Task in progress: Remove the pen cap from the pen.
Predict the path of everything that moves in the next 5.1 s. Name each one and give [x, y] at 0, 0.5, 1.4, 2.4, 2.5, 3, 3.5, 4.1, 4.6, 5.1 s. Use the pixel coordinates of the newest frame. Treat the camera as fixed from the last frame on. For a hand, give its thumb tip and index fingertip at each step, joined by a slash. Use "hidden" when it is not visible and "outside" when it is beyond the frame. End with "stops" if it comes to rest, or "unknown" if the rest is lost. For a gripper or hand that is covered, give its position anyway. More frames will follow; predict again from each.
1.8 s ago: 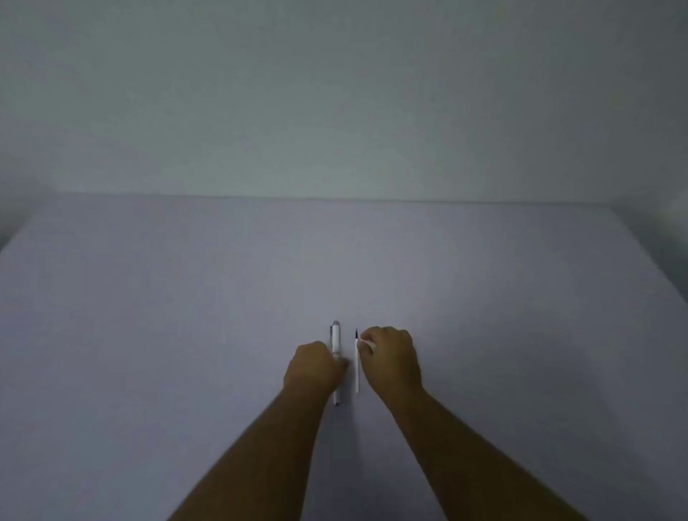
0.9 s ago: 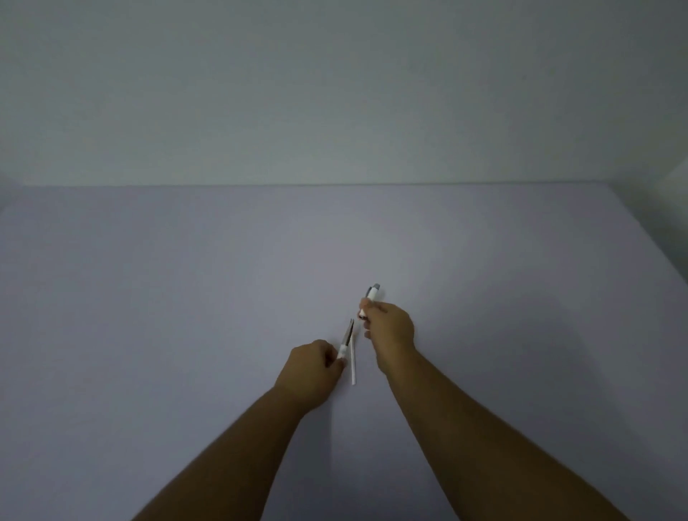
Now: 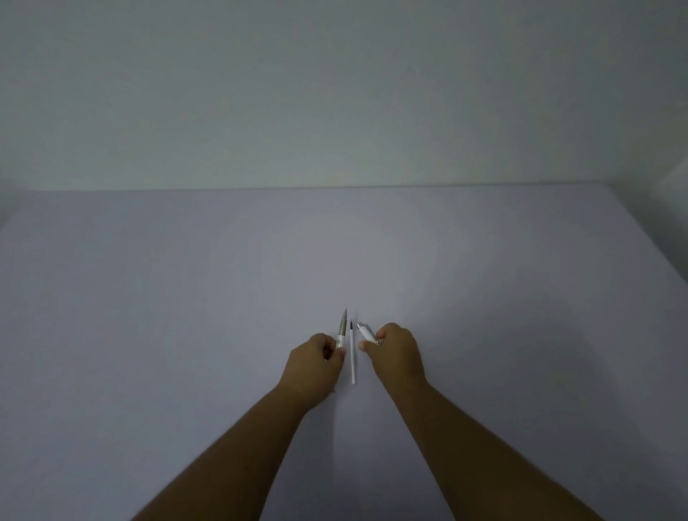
white pen barrel: [340, 344] [342, 334] [347, 337] [386, 338] [389, 337] [384, 324] [379, 309] [378, 319] [343, 342] [342, 359]
white pen cap with clip: [367, 333] [370, 336] [377, 343] [367, 335] stops
silver pen tip section: [343, 322] [352, 319] [361, 319] [401, 319] [405, 316] [400, 306] [398, 292] [398, 286] [392, 346] [382, 358]
clear ink cartridge with black and yellow band: hidden hidden hidden hidden hidden hidden hidden hidden [358, 319] [352, 336]
left hand: [338, 342]/[336, 348] [336, 332]/[340, 339] [340, 333]/[342, 342] [384, 334]/[379, 339] [385, 334]/[381, 340] [380, 321]/[376, 326] [375, 306]/[371, 314] [377, 318]/[386, 300] [342, 340]/[351, 332] [340, 358]/[348, 347]
right hand: [363, 338]/[378, 340] [352, 308]/[344, 320] [350, 309]/[350, 325] [399, 311]/[393, 315] [398, 305]/[397, 318] [395, 298]/[391, 303] [390, 286]/[387, 290] [402, 281]/[391, 271] [393, 345]/[385, 350] [379, 354]/[381, 360]

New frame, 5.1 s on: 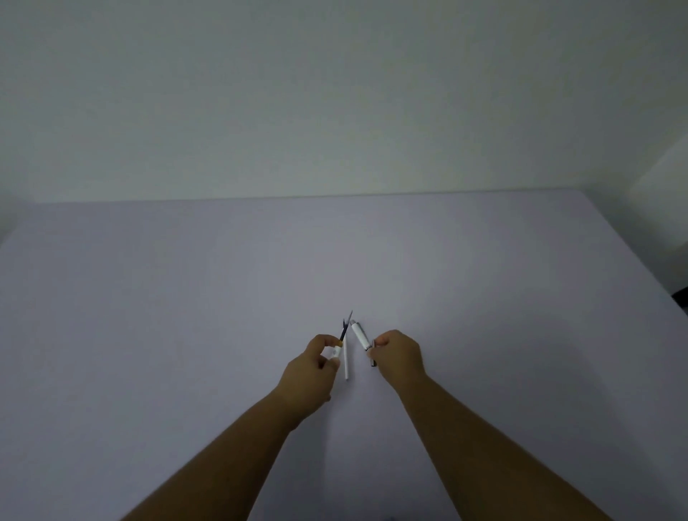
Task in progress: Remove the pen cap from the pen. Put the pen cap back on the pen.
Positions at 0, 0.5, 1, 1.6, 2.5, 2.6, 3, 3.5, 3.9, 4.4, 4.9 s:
white pen barrel: [337, 353] [342, 357] [350, 350] [329, 348] [311, 346] [310, 348] [313, 357] [332, 349] [342, 346] [328, 352] [330, 353]
silver pen tip section: [374, 354] [370, 357] [370, 357] [370, 357] [370, 357] [370, 357] [370, 357] [370, 357] [370, 357] [369, 335] [369, 312]
white ink cartridge: [346, 353] [346, 353] [346, 353] [346, 353] [346, 353] [342, 328] [336, 330] [341, 319] [348, 332] [334, 332] [338, 333]
clear ink cartridge with black and yellow band: [345, 330] [352, 333] [364, 325] [380, 347] [377, 342] stops
left hand: [334, 352]/[342, 342] [340, 355]/[347, 346] [350, 350]/[354, 339] [329, 349]/[330, 343] [315, 346]/[313, 345] [314, 347]/[310, 346] [316, 357]/[316, 362] [335, 351]/[335, 348] [344, 347]/[346, 350] [330, 353]/[333, 332] [332, 354]/[337, 334]
right hand: [371, 350]/[374, 356] [383, 343]/[380, 341] [363, 318]/[361, 328] [379, 331]/[384, 349] [342, 345]/[343, 339] [347, 351]/[342, 345] [340, 341]/[342, 335] [336, 327]/[336, 330] [341, 314]/[340, 324] [370, 352]/[375, 351] [365, 312]/[371, 329]

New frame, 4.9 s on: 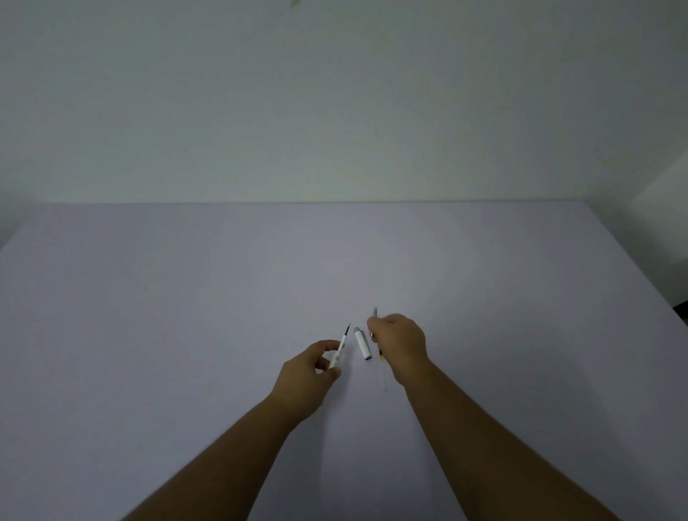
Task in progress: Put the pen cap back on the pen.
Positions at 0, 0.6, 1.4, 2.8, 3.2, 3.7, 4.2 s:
white pen barrel: [334, 361] [345, 355] [350, 339] stops
silver pen tip section: [374, 321] [364, 310] stops
white ink cartridge: [343, 342] [363, 335] hidden hidden hidden hidden hidden
left hand: [337, 362]/[342, 343] [348, 355]/[352, 334] [352, 339]/[352, 336] [358, 343]/[360, 343] [353, 338]/[355, 338] [354, 340]/[357, 340] [355, 343]/[357, 343]
right hand: [370, 321]/[376, 338] [363, 316]/[361, 319] [346, 315]/[351, 319] [350, 306]/[359, 320] [347, 304]/[352, 313] [348, 301]/[366, 320] [352, 307]/[353, 316]

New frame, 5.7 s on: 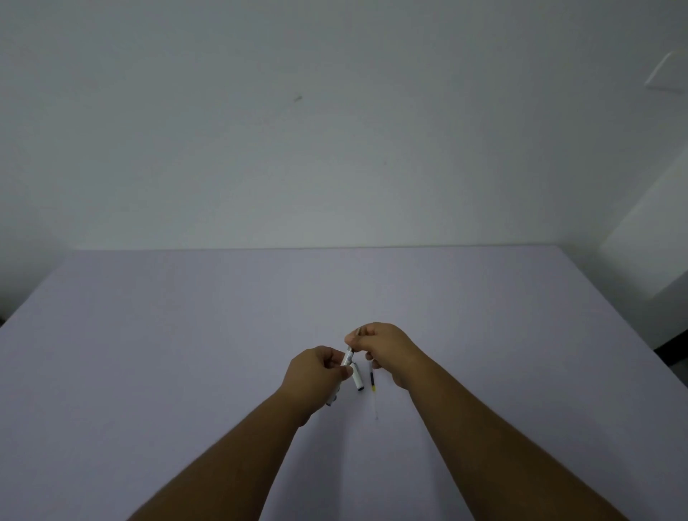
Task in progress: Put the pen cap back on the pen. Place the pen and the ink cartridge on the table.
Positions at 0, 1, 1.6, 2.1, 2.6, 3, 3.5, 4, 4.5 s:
white pen barrel: [345, 363] [330, 386] [324, 386] [330, 391] [339, 393] [336, 387] [330, 390] [325, 400] [331, 397]
white pen cap with clip: [358, 377] [358, 377] [349, 366] [345, 325] [353, 324] [341, 340] [336, 352] [327, 366] [331, 361]
silver pen tip section: [354, 341] [334, 348] [327, 349] [337, 354] [346, 355] hidden hidden hidden hidden
clear ink cartridge with black and yellow band: [373, 388] [373, 388] [373, 388] [373, 388] [373, 388] [373, 388] [373, 388] [372, 381] [353, 380]
left hand: [347, 366]/[348, 364] [336, 373]/[336, 374] [329, 374]/[332, 372] [336, 378]/[338, 375] [346, 381]/[348, 377] [340, 373]/[344, 374] [333, 380]/[335, 380] [328, 392]/[326, 389] [336, 384]/[331, 388]
right hand: [344, 333]/[348, 342] [359, 343]/[362, 354] [352, 367]/[355, 362] [346, 324]/[343, 320] [354, 322]/[351, 318] [343, 337]/[337, 334] [337, 349]/[332, 348] [374, 382]/[380, 384] [356, 379]/[359, 381]

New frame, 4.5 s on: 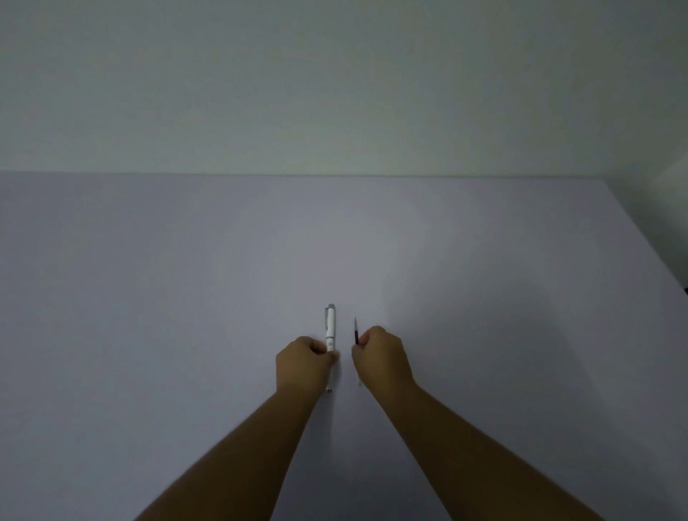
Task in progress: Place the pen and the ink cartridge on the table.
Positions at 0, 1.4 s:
left hand: [336, 348]/[330, 352] [334, 348]/[321, 362]
right hand: [360, 341]/[363, 343] [377, 328]/[372, 335]

